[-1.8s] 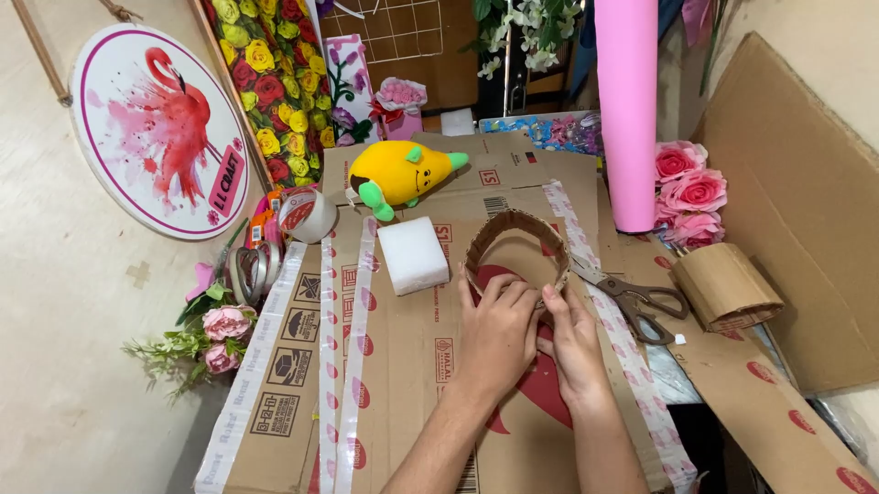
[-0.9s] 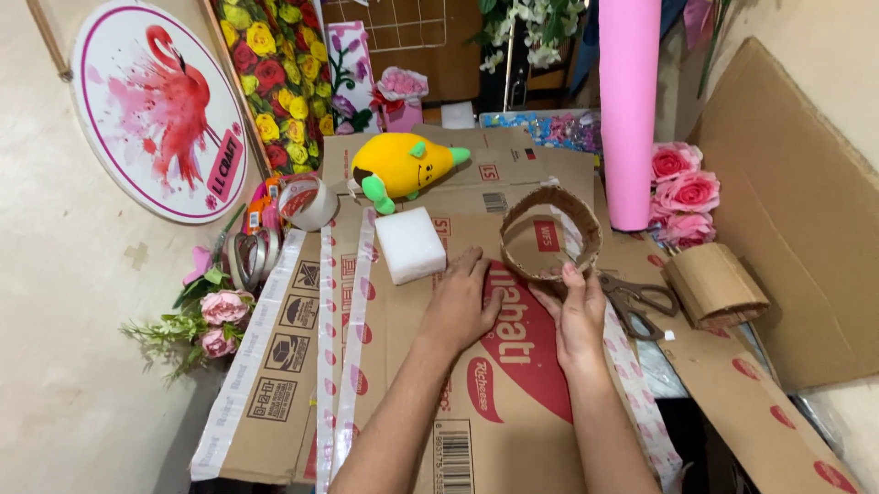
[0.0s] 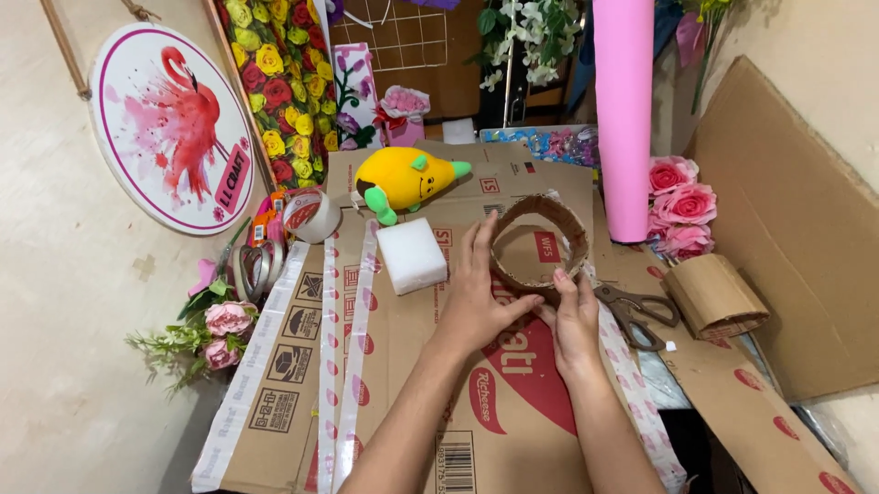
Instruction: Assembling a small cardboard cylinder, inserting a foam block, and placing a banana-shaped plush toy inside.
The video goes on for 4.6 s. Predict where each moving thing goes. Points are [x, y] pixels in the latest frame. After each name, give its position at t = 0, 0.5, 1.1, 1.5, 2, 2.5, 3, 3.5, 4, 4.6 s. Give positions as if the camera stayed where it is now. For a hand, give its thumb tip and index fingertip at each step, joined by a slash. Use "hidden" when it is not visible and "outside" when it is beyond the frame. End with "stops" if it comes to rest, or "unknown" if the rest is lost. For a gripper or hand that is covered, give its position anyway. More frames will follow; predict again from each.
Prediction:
wide cardboard cylinder: [538, 248] [521, 245] [514, 247] [524, 249] [527, 248] [521, 242] [522, 255] [528, 219] [525, 235] [544, 256]
left hand: [540, 301]/[493, 212] [535, 299]/[477, 200] [533, 292]/[473, 205] [527, 292]/[480, 211] [526, 286]/[485, 213] [526, 275]/[484, 210] [507, 297]/[478, 243] [506, 276]/[486, 213] [518, 301]/[486, 239] [531, 415]/[526, 331]
right hand: [559, 270]/[563, 261] [562, 244]/[541, 250] [563, 276]/[557, 255] [535, 284]/[551, 250] [545, 268]/[557, 237] [523, 283]/[550, 233] [520, 291]/[538, 253] [491, 252]/[544, 204] [493, 265]/[537, 231] [518, 286]/[551, 248]

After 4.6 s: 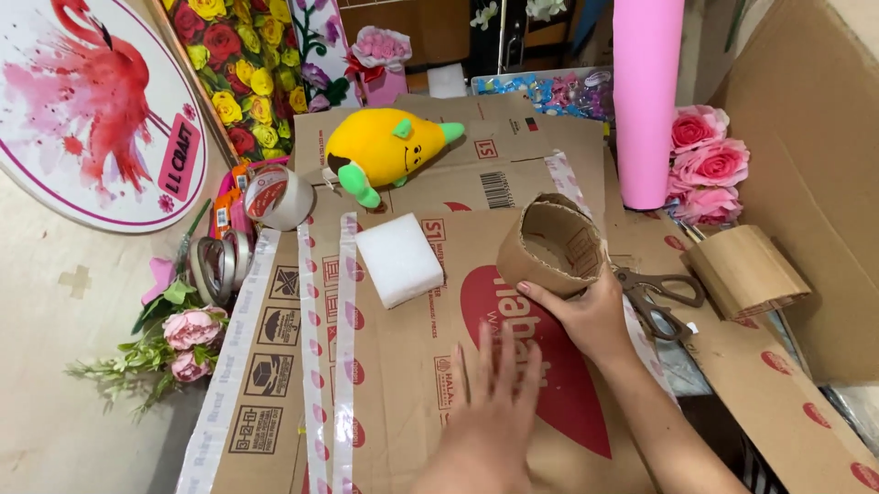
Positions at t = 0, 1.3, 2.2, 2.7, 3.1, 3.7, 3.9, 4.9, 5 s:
wide cardboard cylinder: [552, 247] [542, 225] [537, 253] [528, 261] [526, 263] [536, 254] [529, 266] [520, 239] [510, 239]
narrow cardboard cylinder: [744, 272] [744, 272] [744, 272] [744, 272] [736, 264] [609, 249] [568, 252] [635, 216] [607, 224]
left hand: [541, 433]/[533, 341] [552, 491]/[563, 462] [524, 243]/[529, 213] [500, 227]/[513, 217] [501, 226]/[507, 215] [498, 206]/[498, 209] [500, 217]/[501, 216] [496, 232]/[487, 209] [497, 230]/[478, 205]
right hand: [522, 285]/[561, 236] [505, 267]/[551, 221] [518, 305]/[545, 234] [517, 313]/[553, 229] [681, 291]/[738, 225] [619, 245]/[586, 238] [574, 241]/[539, 232] [629, 238]/[657, 204] [598, 249]/[620, 220]

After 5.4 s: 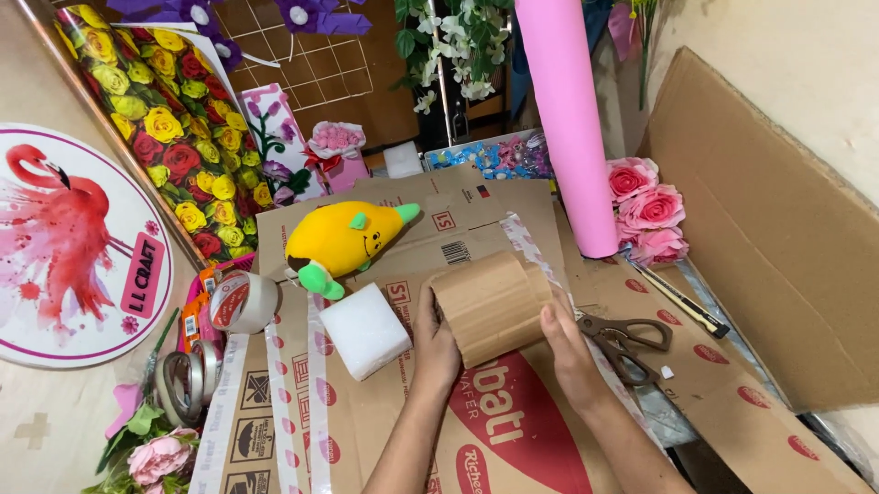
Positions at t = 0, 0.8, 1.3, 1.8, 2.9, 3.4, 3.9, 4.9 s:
wide cardboard cylinder: [486, 307] [498, 325] [475, 306] [475, 299] [480, 306] [454, 298] [347, 330] [450, 304]
narrow cardboard cylinder: [540, 290] [510, 326] [479, 304] [480, 297] [665, 276] stops
white foam block: [365, 331] [365, 331] [365, 331] [365, 331] [365, 331] [365, 331] [365, 331] [437, 319]
left hand: [458, 307]/[456, 272] [519, 390]/[478, 301] [507, 345]/[454, 266] [503, 340]/[449, 264] [499, 356]/[447, 272] [426, 342]/[403, 262] [390, 390]/[288, 310] [464, 380]/[400, 272]
right hand: [546, 308]/[538, 278] [527, 286]/[505, 274] [491, 313]/[491, 299] [475, 311]/[485, 328] [454, 364]/[524, 265] [418, 365]/[497, 246] [335, 406]/[378, 274] [425, 377]/[479, 264]

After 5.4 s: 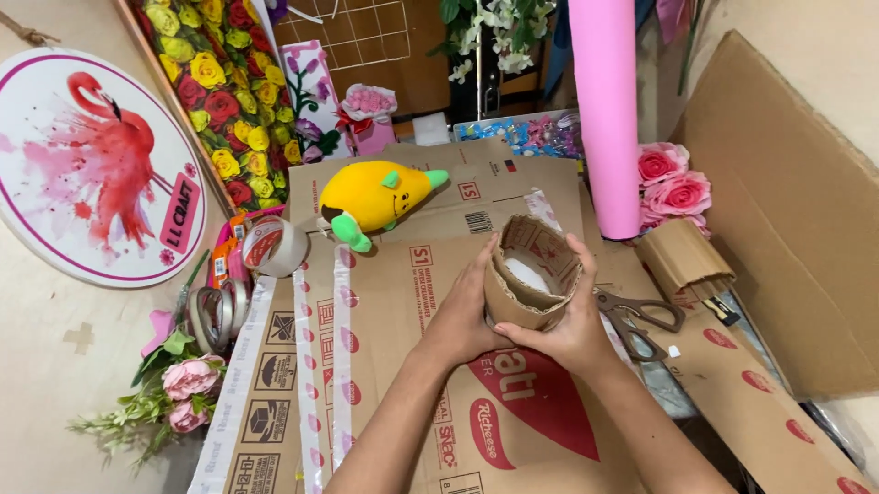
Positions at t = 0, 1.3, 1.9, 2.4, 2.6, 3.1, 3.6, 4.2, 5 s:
wide cardboard cylinder: [530, 273] [548, 256] [551, 258] [550, 261] [563, 247] [616, 271] [545, 279] [462, 245] [464, 262]
narrow cardboard cylinder: [684, 261] [684, 261] [684, 261] [684, 261] [684, 261] [684, 261] [684, 261] [639, 272] [557, 302]
white foam block: [526, 276] [568, 339] stops
left hand: [521, 344]/[497, 229] [534, 321]/[496, 235] [522, 315]/[497, 243] [523, 315]/[495, 244] [523, 316]/[491, 245] [529, 289]/[504, 252] [541, 317]/[537, 289] [464, 281]/[456, 258] [493, 340]/[441, 276]
right hand: [492, 334]/[565, 237] [550, 290]/[561, 277] [562, 296]/[562, 284] [576, 299]/[559, 288] [583, 286]/[574, 270] [660, 282]/[624, 270] [600, 315]/[602, 295] [672, 286]/[690, 271] [594, 313]/[622, 274]

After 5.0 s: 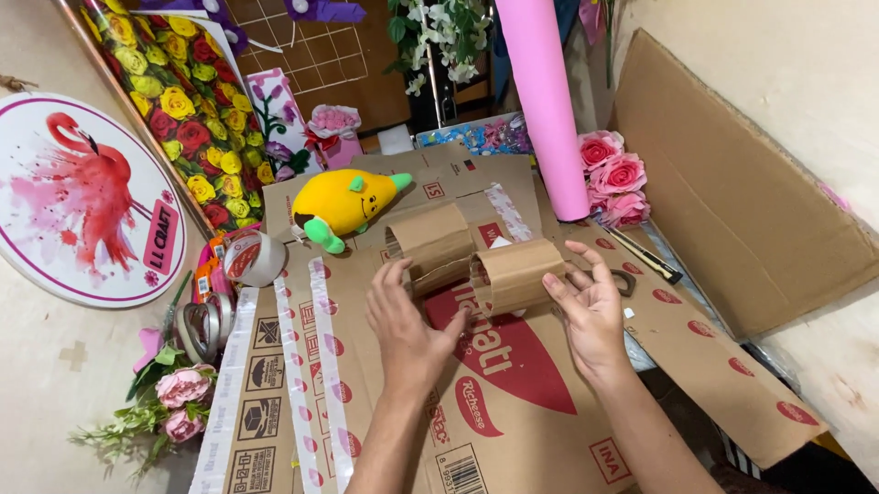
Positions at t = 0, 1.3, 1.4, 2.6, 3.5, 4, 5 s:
wide cardboard cylinder: [430, 246] [432, 248] [434, 245] [440, 243] [447, 249] stops
narrow cardboard cylinder: [519, 276] [564, 256] [566, 255] [568, 249] [604, 269] stops
white foam block: [500, 244] [500, 244] [500, 244] [500, 244] [531, 280] stops
left hand: [463, 315]/[410, 259] [436, 283]/[393, 262] [435, 279]/[405, 261] [446, 283]/[437, 269] [442, 304]/[434, 277] [448, 301]/[433, 274] [459, 296]/[433, 272]
right hand: [551, 280]/[572, 244] [591, 269]/[616, 244] [590, 269]/[615, 243] [579, 282]/[606, 262] [520, 323]/[560, 272] stops

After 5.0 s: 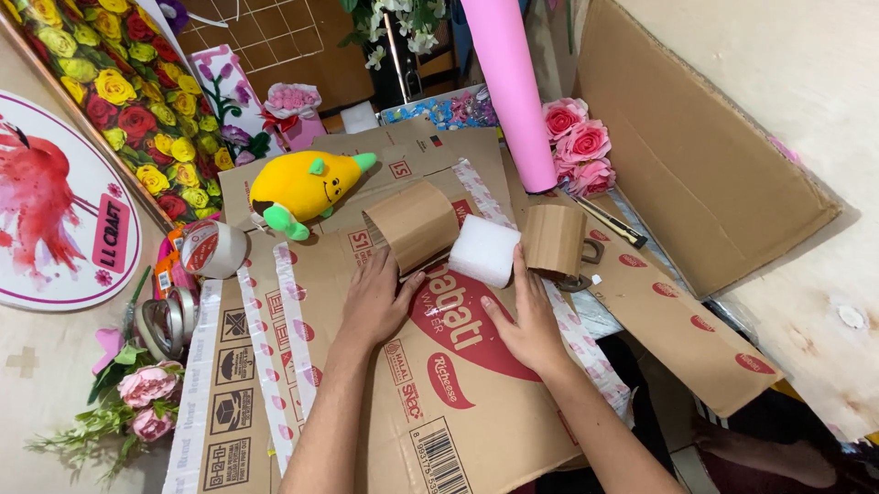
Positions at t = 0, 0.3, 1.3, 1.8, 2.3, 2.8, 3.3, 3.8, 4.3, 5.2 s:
wide cardboard cylinder: [412, 225] [410, 224] [413, 230] [413, 237] [396, 230] [401, 200] [422, 214] [412, 231] [385, 217] [404, 229]
left hand: [425, 274]/[399, 253] [425, 278]/[399, 257] [426, 272]/[408, 281] [401, 276]/[393, 260] [374, 259]/[356, 240] [375, 235]/[356, 208] [418, 239]/[415, 234] [422, 250]/[414, 251] [413, 271]/[404, 255] [420, 280]/[411, 270]
right hand: [484, 301]/[519, 246] [489, 291]/[519, 239] [492, 291]/[517, 243] [493, 288]/[513, 247] [510, 266]/[519, 229] [444, 260]/[440, 233] [460, 241]/[449, 234] [453, 279]/[454, 273] [441, 289]/[450, 249] [444, 286]/[470, 235]

